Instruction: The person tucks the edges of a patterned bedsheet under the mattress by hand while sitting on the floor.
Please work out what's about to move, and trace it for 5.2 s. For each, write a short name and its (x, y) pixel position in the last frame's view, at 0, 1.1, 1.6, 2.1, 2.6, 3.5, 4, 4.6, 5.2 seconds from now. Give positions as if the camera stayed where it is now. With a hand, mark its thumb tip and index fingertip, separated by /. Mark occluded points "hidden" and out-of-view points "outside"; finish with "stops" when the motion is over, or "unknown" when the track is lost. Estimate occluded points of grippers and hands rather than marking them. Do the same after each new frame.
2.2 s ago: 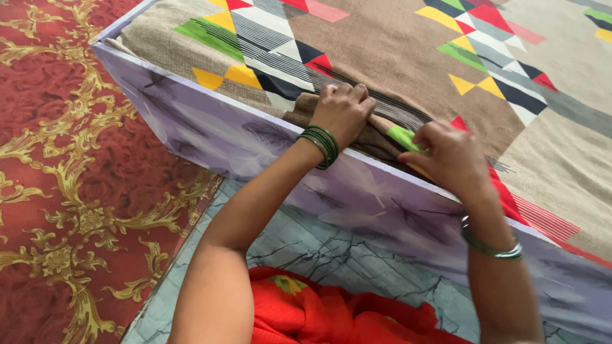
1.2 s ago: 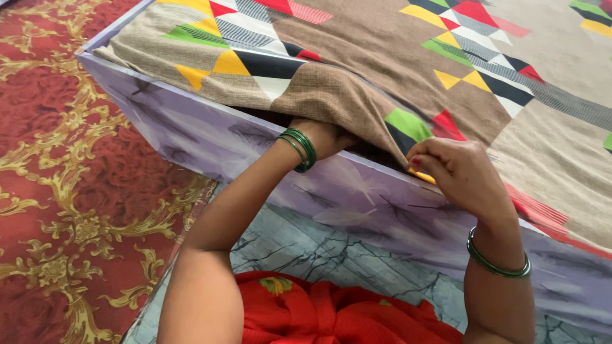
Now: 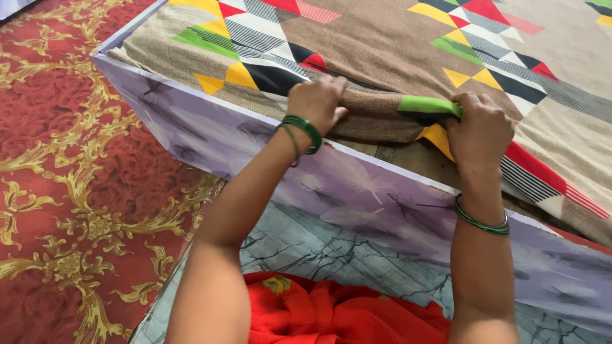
left hand: (347, 108)/(338, 90) (322, 117)/(327, 116) (311, 99)/(323, 91) (317, 103)/(320, 99) (309, 127)/(310, 126) (371, 175)/(362, 158) (363, 175)/(366, 152) (377, 151)/(368, 150) (379, 148)/(372, 147)
right hand: (441, 116)/(454, 100) (442, 164)/(443, 156) (435, 177)/(448, 164) (439, 168)/(444, 162) (434, 179)/(426, 177) (441, 187)/(443, 179) (441, 216)/(454, 200) (452, 186)/(453, 184) (451, 171)/(459, 171)

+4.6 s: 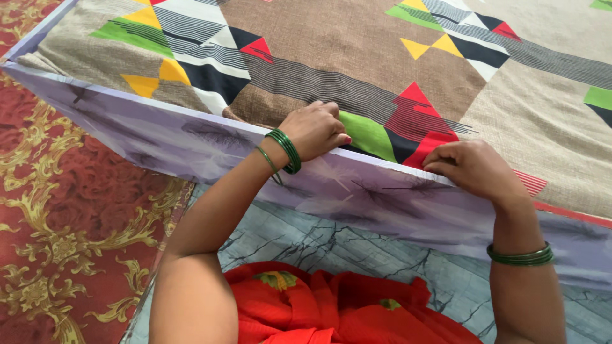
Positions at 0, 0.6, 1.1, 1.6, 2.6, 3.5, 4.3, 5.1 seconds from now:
left hand: (349, 141)/(341, 140) (351, 137)/(345, 136) (343, 129)/(345, 111) (340, 116)/(340, 117) (322, 125)/(325, 123) (322, 134)/(316, 131) (336, 136)/(320, 126) (351, 183)/(347, 159)
right hand: (429, 167)/(430, 164) (426, 151)/(434, 151) (444, 137)/(447, 143) (441, 141)/(440, 134) (431, 161)/(431, 159) (429, 162)/(428, 165) (458, 154)/(457, 154) (395, 139)/(401, 98)

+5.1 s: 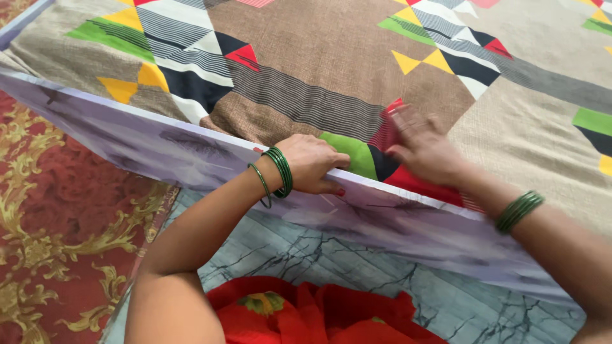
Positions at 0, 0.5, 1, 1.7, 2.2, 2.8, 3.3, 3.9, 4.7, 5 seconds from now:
patterned bedsheet: (352, 62) (375, 66) (379, 69) (342, 40) (310, 49) (299, 53) (295, 57) (298, 51) (298, 46) (303, 47)
left hand: (340, 194)/(338, 169) (358, 198)/(348, 180) (362, 196)/(346, 175) (240, 98)/(238, 76) (246, 115)/(241, 97) (247, 126)/(240, 112) (257, 127)/(250, 111) (176, 107)/(176, 77) (114, 49)/(116, 40) (92, 29)/(87, 16)
right hand: (388, 150)/(395, 109) (349, 119)/(341, 82) (345, 160)/(328, 127) (307, 103)/(297, 72) (282, 152)/(272, 102) (264, 88)/(259, 54) (246, 127)/(236, 87) (242, 110)/(246, 105) (251, 104)/(254, 99) (248, 124)/(251, 119)

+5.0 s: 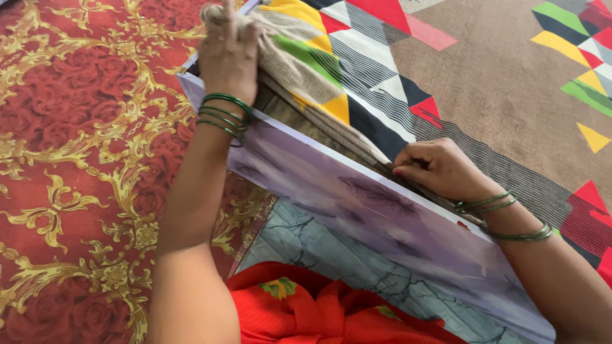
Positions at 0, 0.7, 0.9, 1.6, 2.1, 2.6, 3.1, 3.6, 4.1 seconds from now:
patterned bedsheet: (497, 110) (510, 114) (509, 116) (509, 111) (505, 113) (508, 112) (518, 107) (522, 129) (523, 122)
left hand: (250, 38)/(249, 24) (311, 100)/(312, 97) (311, 97)/(316, 92) (313, 107)/(310, 91) (292, 103)/(295, 108) (299, 110)/(280, 111) (224, 60)/(218, 67) (233, 60)/(230, 60) (264, 48)/(245, 43)
right hand: (396, 173)/(398, 167) (403, 180)/(411, 169) (406, 175)/(411, 161) (401, 180)/(406, 171) (401, 183)/(395, 176) (402, 183)/(388, 180) (407, 172)/(396, 171) (353, 161)/(352, 151) (344, 165)/(341, 148)

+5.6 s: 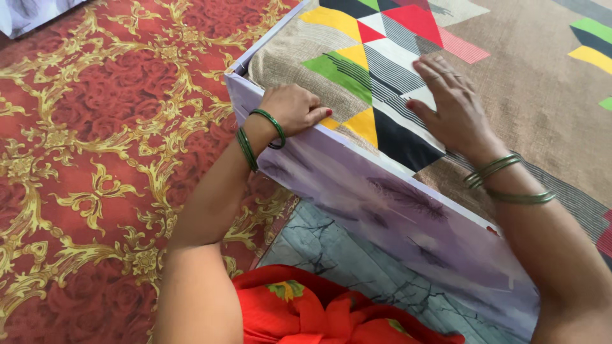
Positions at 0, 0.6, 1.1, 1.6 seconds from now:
left hand: (329, 113)/(313, 115) (351, 118)/(345, 104) (366, 163)/(394, 123) (380, 193)/(405, 178)
right hand: (408, 101)/(415, 61) (392, 170)/(368, 144) (463, 184)/(461, 143) (427, 231)/(409, 197)

